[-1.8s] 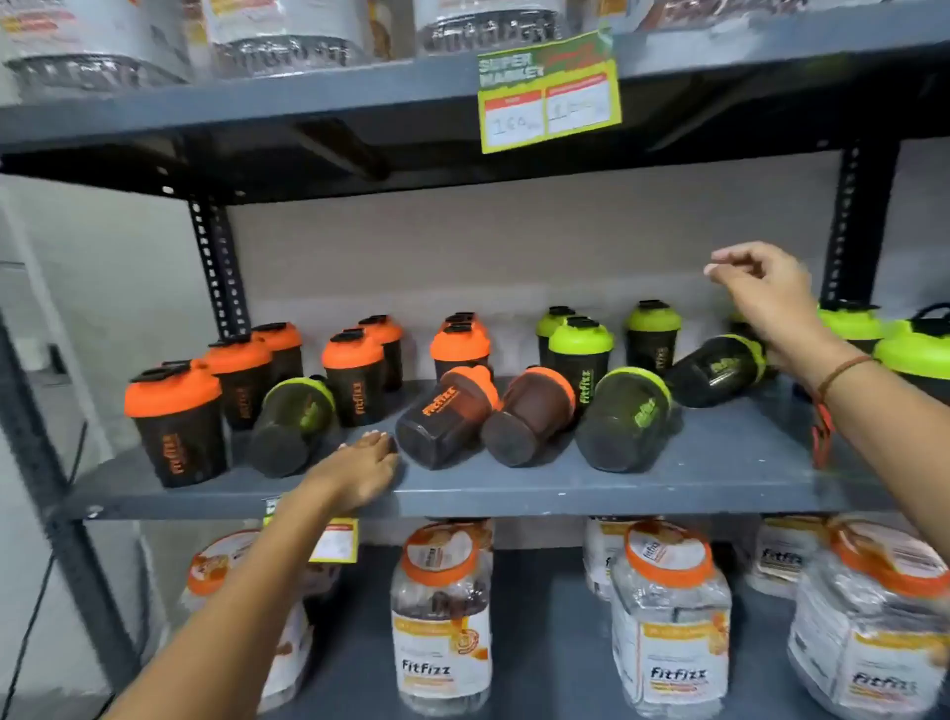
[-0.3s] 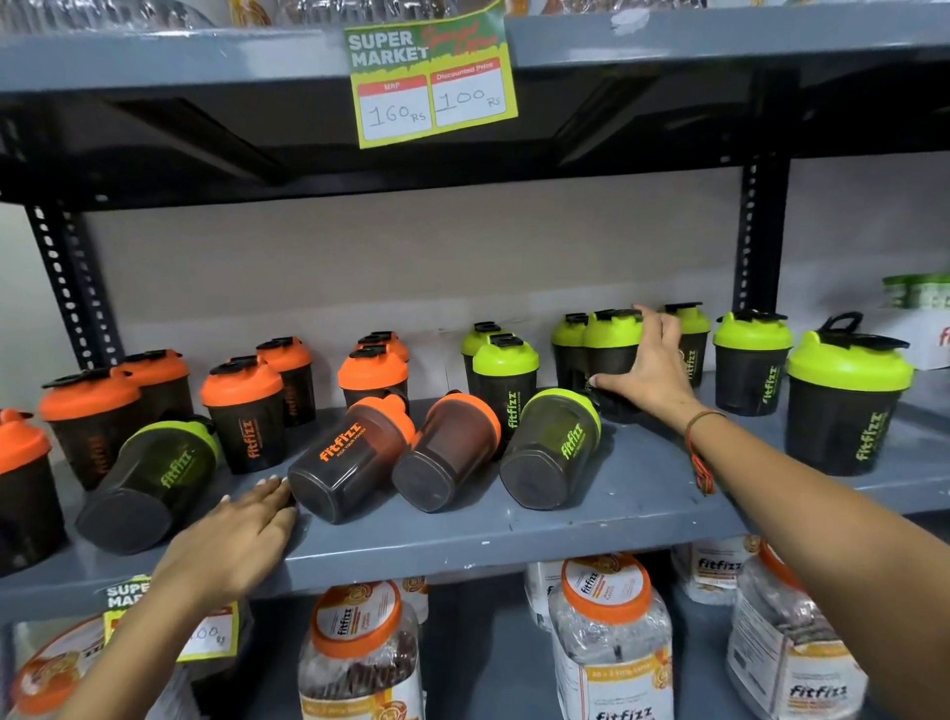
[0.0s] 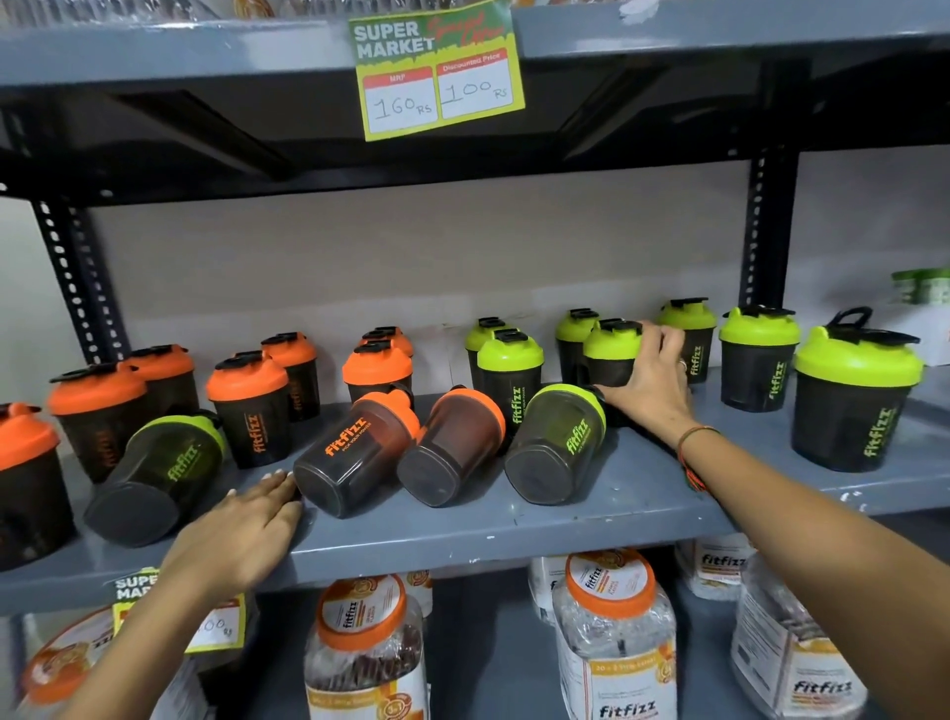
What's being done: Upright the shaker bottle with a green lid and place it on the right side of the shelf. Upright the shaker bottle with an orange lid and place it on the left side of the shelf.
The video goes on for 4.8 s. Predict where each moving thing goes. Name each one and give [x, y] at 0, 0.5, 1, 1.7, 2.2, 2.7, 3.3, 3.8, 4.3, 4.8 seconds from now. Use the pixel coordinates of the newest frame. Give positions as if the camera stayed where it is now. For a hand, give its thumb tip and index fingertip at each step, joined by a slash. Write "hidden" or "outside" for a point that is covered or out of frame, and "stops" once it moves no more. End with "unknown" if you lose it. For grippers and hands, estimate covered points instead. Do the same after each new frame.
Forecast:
black shaker bottle with green lid: [555, 442] [555, 442] [552, 439] [638, 366] [657, 412] stops
black shaker bottle with orange lid: [451, 445] [451, 445] [451, 445] [451, 445] [451, 445] [451, 445] [446, 447] [413, 424] [405, 443] [386, 447]
left hand: [292, 493]/[298, 464] [290, 495]/[297, 464] [290, 498]/[294, 470] [291, 497]/[295, 468] [291, 496]/[295, 469] [289, 498]/[293, 468] [283, 512]/[287, 479] [250, 544]/[260, 501] [245, 550]/[259, 501] [242, 551]/[255, 504]
right hand: [589, 389]/[637, 332] [613, 355]/[652, 333] [524, 408]/[587, 364] [612, 381]/[658, 311] [627, 426]/[686, 370] [502, 392]/[532, 345] [417, 409]/[485, 429] [416, 416]/[426, 401] [422, 469]/[422, 414] [402, 396]/[430, 344]

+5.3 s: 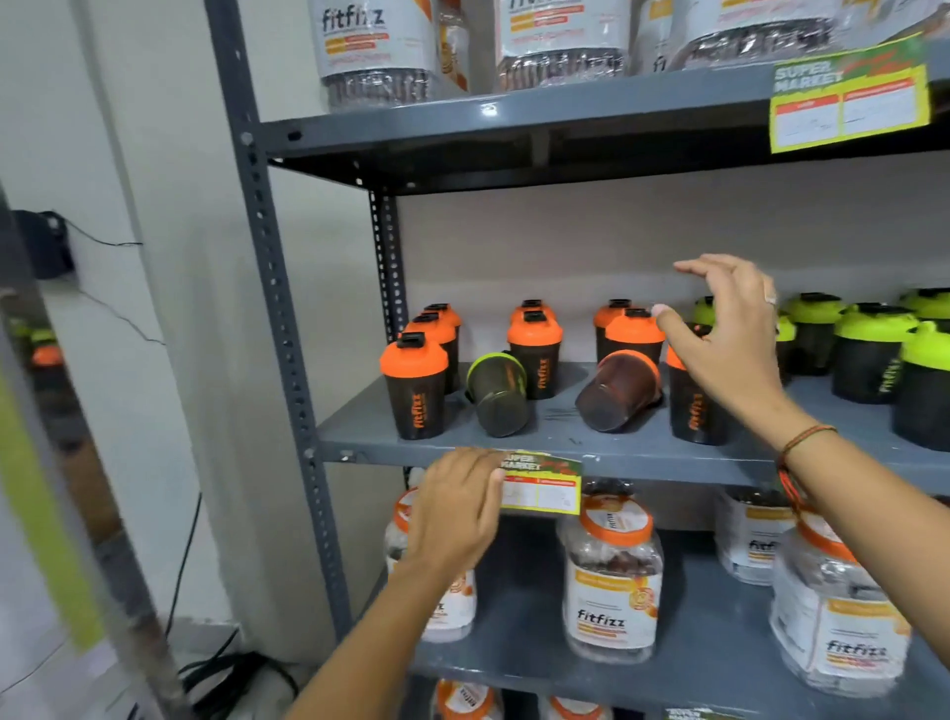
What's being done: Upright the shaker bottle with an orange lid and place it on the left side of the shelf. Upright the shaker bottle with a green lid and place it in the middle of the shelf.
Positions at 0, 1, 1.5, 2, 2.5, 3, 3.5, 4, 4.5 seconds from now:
black shaker bottle with green lid: [497, 393] [497, 396] [508, 356] [753, 285] [822, 384] stops
black shaker bottle with orange lid: [619, 390] [619, 390] [619, 390] [619, 390] [619, 390] [619, 390] [611, 399] [584, 395] [572, 364]
left hand: [494, 469]/[499, 462] [394, 423]/[387, 407] [394, 423]/[388, 408] [392, 424]/[391, 422] [390, 424]/[389, 413] stops
right hand: [663, 308]/[679, 272] [458, 390]/[506, 335] [492, 358]/[507, 348] [731, 309]/[737, 282] [771, 390]/[866, 372] [805, 366]/[905, 356] [567, 354]/[601, 318] [559, 387]/[598, 344] [553, 361]/[564, 367]

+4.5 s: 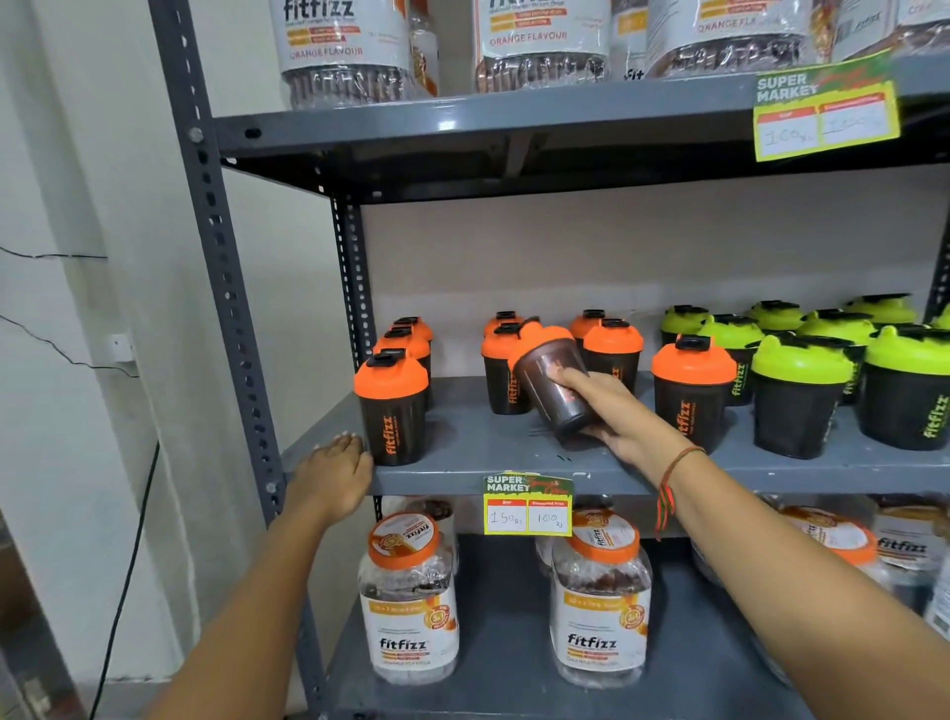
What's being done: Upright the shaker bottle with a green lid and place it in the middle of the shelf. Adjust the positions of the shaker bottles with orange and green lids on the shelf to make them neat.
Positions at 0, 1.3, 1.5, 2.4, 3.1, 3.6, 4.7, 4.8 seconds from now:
black shaker bottle with orange lid: [692, 392] [692, 392] [692, 392] [692, 392] [696, 393] [676, 393] [640, 395] [642, 394]
black shaker bottle with orange lid: [554, 377] [523, 400] [525, 401] [516, 401] stops
left hand: [366, 449]/[357, 431] [406, 442]/[346, 413] [421, 444]/[364, 422] [418, 444]/[371, 429] [649, 420]/[623, 390] [728, 440]/[657, 397] [701, 434]/[625, 414] [705, 433]/[627, 413]
right hand: [541, 376]/[548, 380] [511, 429]/[539, 386] [509, 439]/[528, 400] [505, 438]/[521, 395] [701, 369]/[712, 345] [764, 419]/[835, 371] [768, 425]/[829, 401] [767, 425]/[829, 400]

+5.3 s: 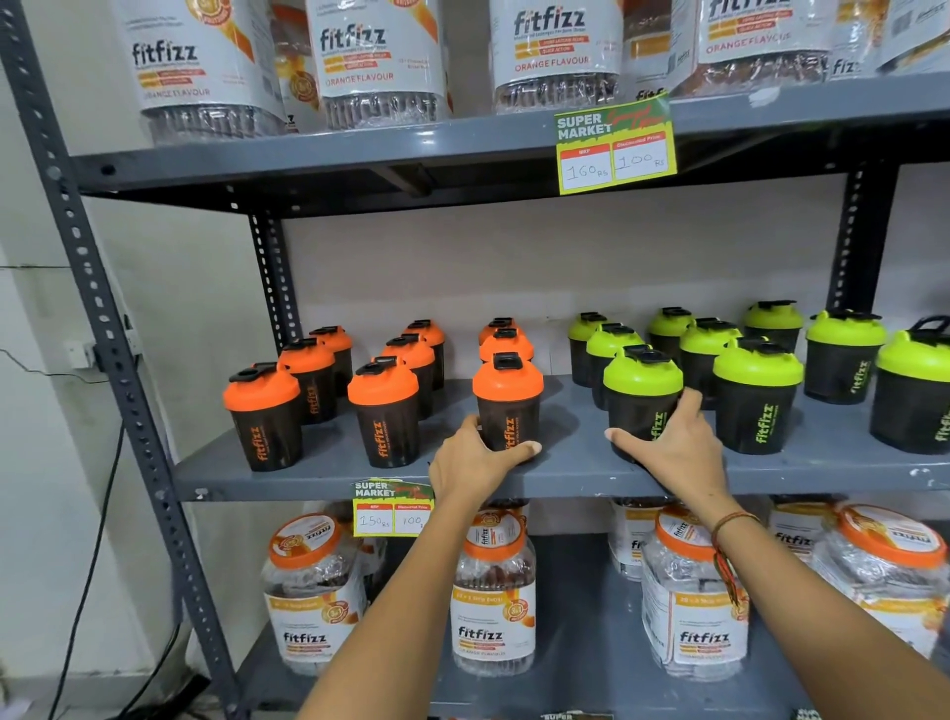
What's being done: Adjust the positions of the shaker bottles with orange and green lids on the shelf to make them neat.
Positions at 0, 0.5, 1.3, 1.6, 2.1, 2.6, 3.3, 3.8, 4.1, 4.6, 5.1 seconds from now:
left hand: [541, 438]/[491, 421] [494, 467]/[459, 436] [349, 456]/[349, 451] [350, 454]/[351, 450] [351, 452]/[353, 435] [352, 454]/[353, 434] [348, 451]/[354, 426] [351, 451]/[356, 427] [351, 450]/[357, 426] [350, 450]/[355, 425] [307, 436]/[317, 418]
right hand: [606, 430]/[672, 406] [611, 419]/[680, 381] [572, 337]/[594, 305] [491, 310]/[494, 294] [488, 355]/[506, 329] [484, 360]/[501, 332] [490, 315]/[505, 305] [480, 331]/[497, 325] [491, 331]/[497, 316] [490, 314]/[506, 294] [516, 282]/[517, 267]

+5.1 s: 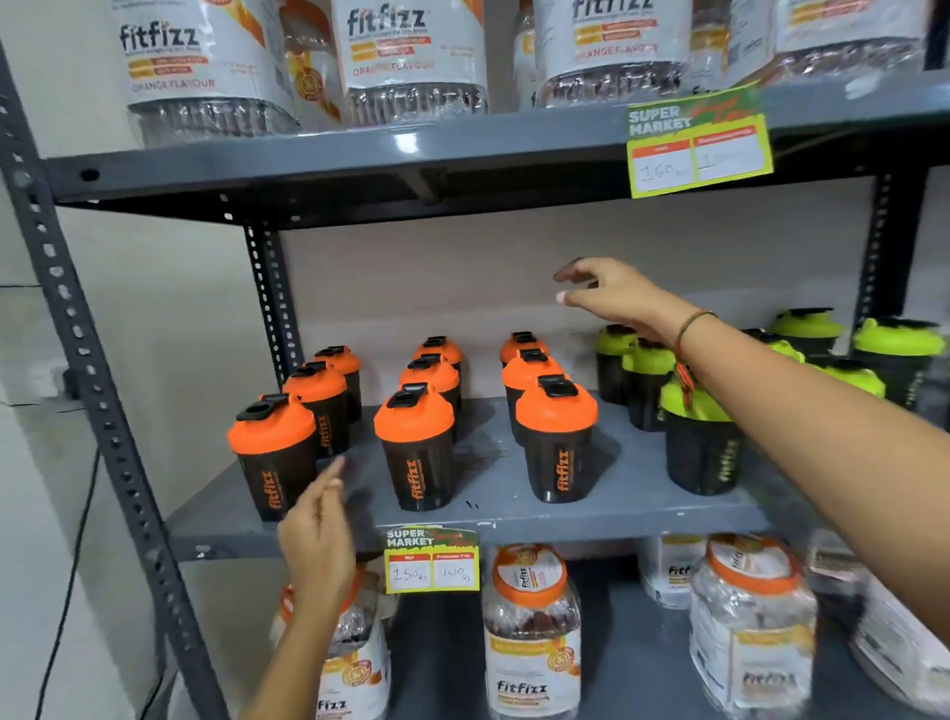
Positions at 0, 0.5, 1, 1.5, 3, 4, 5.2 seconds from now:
black shaker bottle with green lid: [849, 380] [849, 380] [849, 380] [849, 380] [849, 380] [834, 417] [846, 418]
left hand: [330, 481]/[339, 457] [658, 514]/[656, 465] [667, 481]/[641, 466] [664, 482]/[639, 457] [679, 483]/[642, 454] [681, 483]/[635, 455] [765, 487]/[692, 451]
right hand: [558, 296]/[555, 279] [719, 294]/[711, 274] [708, 453]/[733, 371] [739, 419]/[742, 360] [685, 292]/[686, 266] [823, 448]/[851, 363] outside

